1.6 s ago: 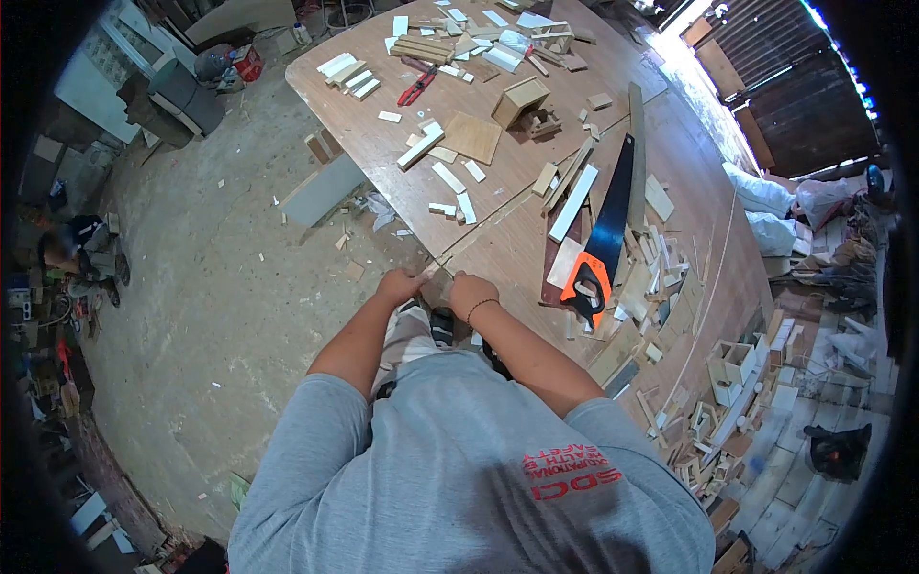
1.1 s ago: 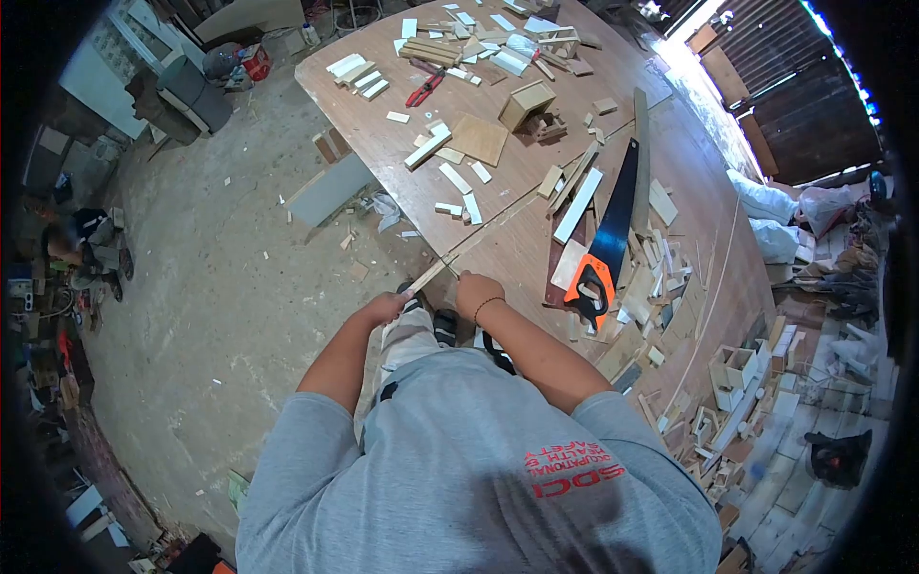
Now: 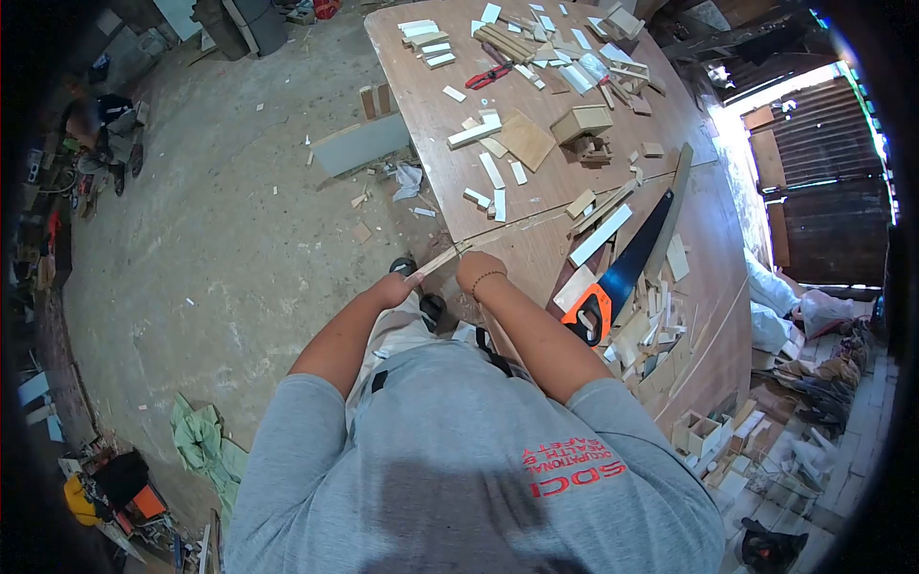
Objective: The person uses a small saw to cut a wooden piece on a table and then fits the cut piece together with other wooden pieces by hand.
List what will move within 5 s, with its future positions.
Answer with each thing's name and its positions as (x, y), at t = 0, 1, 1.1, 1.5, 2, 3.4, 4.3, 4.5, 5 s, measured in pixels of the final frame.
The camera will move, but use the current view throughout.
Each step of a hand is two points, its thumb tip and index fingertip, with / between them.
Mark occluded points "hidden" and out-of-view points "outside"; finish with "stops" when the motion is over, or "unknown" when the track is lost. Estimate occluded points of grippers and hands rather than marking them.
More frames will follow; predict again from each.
right hand: (468, 270)/(470, 271) (476, 294)/(481, 293) (477, 292)/(482, 290) (460, 274)/(464, 276) (460, 270)/(465, 274) (471, 268)/(473, 270) (473, 289)/(478, 288) stops

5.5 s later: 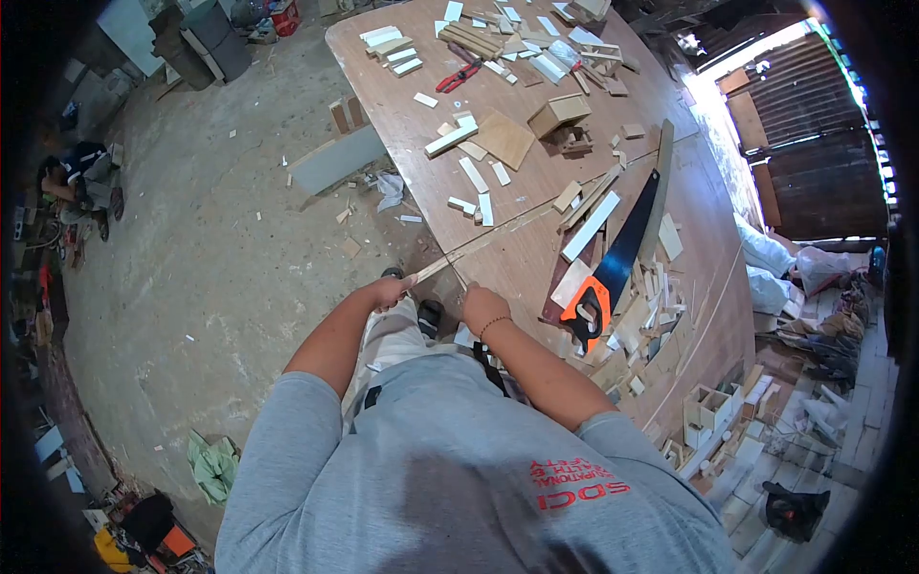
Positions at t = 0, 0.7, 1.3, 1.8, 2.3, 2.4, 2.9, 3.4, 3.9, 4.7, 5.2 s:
right hand: (472, 298)/(474, 297) (449, 275)/(451, 276) (473, 303)/(474, 301) (465, 298)/(468, 294) (458, 285)/(463, 285) (463, 299)/(467, 299) (465, 297)/(467, 297) (465, 296)/(467, 295) (467, 302)/(466, 301) (455, 278)/(457, 278) (463, 290)/(464, 289)

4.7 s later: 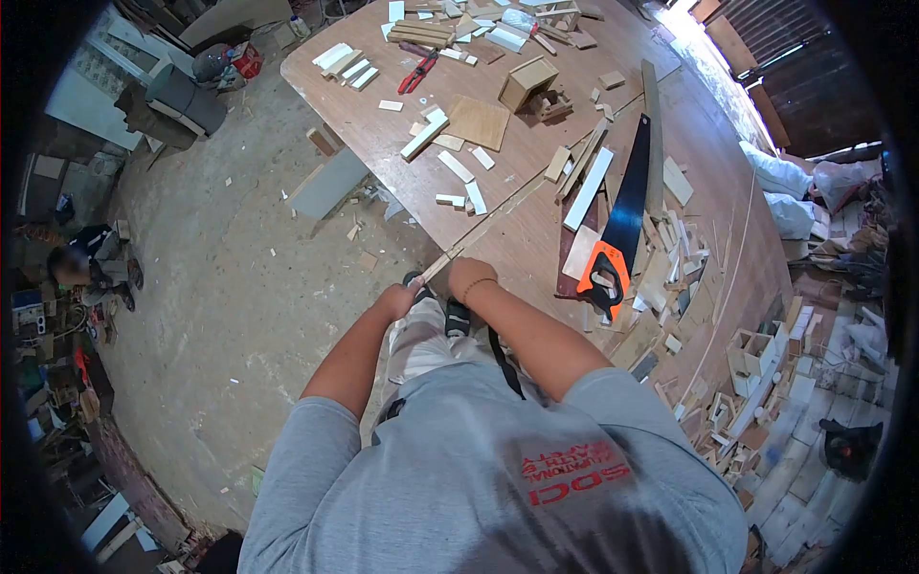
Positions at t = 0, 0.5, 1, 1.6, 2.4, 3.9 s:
small hacksaw blade with black handle: (451, 258) (456, 264) (457, 268) (449, 259) (468, 286) (548, 164)
long plywood strip with a white face: (411, 290) (411, 288) (411, 289) (410, 291) (407, 292) (415, 318)
left hand: (422, 278)/(406, 302) (420, 279)/(406, 299) (422, 279)/(409, 297) (422, 279)/(408, 297) (422, 280)/(409, 296) (449, 322)/(406, 332)
right hand: (458, 274)/(461, 274) (467, 285)/(469, 283) (469, 290)/(472, 290) (459, 283)/(464, 281) (492, 317)/(498, 317) (534, 279)/(522, 275)

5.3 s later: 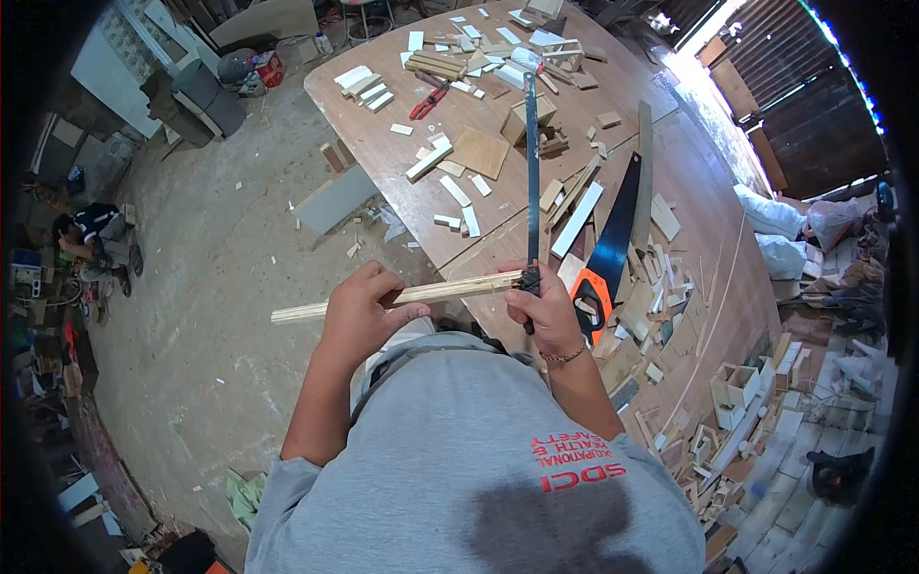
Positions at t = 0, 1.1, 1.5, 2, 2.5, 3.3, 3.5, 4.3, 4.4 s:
small hacksaw blade with black handle: (533, 189) (476, 205) (454, 275) (447, 292) (446, 292) (442, 277) (445, 283) (459, 300) (459, 300)
left hand: (427, 315)/(399, 298) (410, 292)/(391, 291) (415, 293)/(411, 309) (412, 299)/(408, 313) (412, 297)/(409, 310) stops
right hand: (509, 293)/(503, 270) (488, 289)/(496, 264) (485, 315)/(484, 299) (476, 320)/(476, 305) (474, 321)/(474, 310) (455, 291)/(447, 274) (462, 304)/(452, 284) (484, 339)/(474, 314) (487, 340)/(475, 316)

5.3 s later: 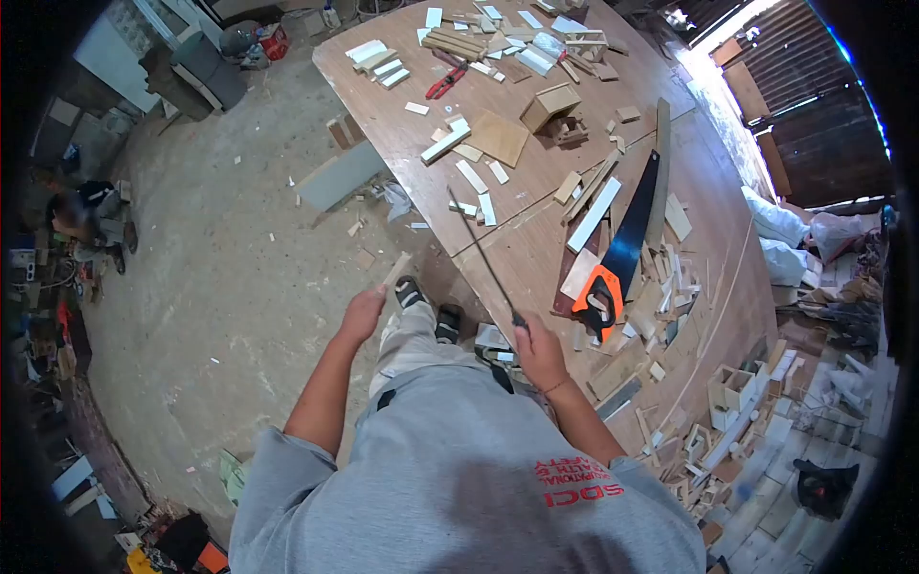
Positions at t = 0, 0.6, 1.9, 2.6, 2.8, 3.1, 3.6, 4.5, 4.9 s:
small hacksaw blade with black handle: (485, 260) (511, 177) (495, 193) (488, 193) (498, 262) (406, 261) (397, 266) (555, 243) (534, 226)
long plywood strip with a white face: (373, 298) (417, 319) (423, 368) (470, 350) (475, 326) (462, 316) (461, 300) (392, 224) (383, 134)
left hand: (381, 286)/(378, 307) (439, 333)/(418, 325) (436, 350)/(415, 381) (489, 350)/(479, 359) (495, 328)/(488, 334) (507, 320)/(496, 316) (521, 319)/(487, 313) (406, 224)/(399, 244) (353, 109)/(358, 125)
right hand: (518, 330)/(520, 310) (522, 318)/(504, 301) (497, 337)/(490, 339) (503, 335)/(499, 339) (528, 331)/(518, 324) (528, 330)/(525, 312) (526, 329)/(525, 311) (554, 267)/(544, 274) (528, 264)/(528, 268)

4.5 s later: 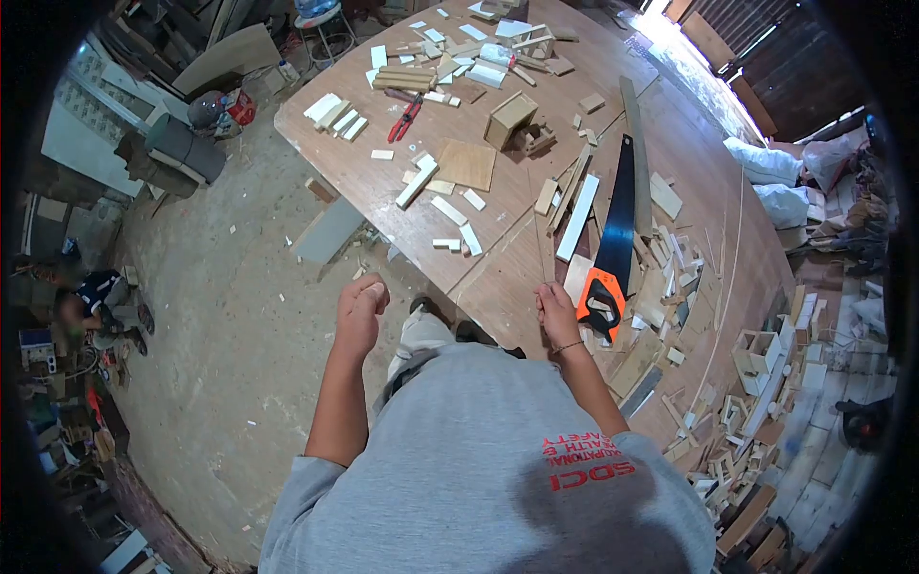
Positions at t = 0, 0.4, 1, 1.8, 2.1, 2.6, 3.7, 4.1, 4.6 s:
small hacksaw blade with black handle: (541, 258) (523, 242) stops
long plywood strip with a white face: (369, 291) (338, 212) (373, 179) (480, 186) (482, 189) (417, 188) (491, 198) (492, 197) (492, 205)
left hand: (381, 289)/(380, 307) (303, 196)/(314, 208) (276, 148)/(285, 153) (388, 177)/(391, 186) (394, 206)/(395, 208) (374, 141)/(373, 149) (332, 110)/(321, 98) (330, 112)/(323, 104) (330, 114)/(324, 108)
right hand: (543, 285)/(535, 294) (522, 283)/(524, 286) (471, 214)/(474, 203) (544, 186)/(559, 176) (547, 180)/(562, 171) (464, 236)/(473, 225) (506, 233)/(512, 231) (505, 231)/(513, 227) (503, 238)/(512, 237)

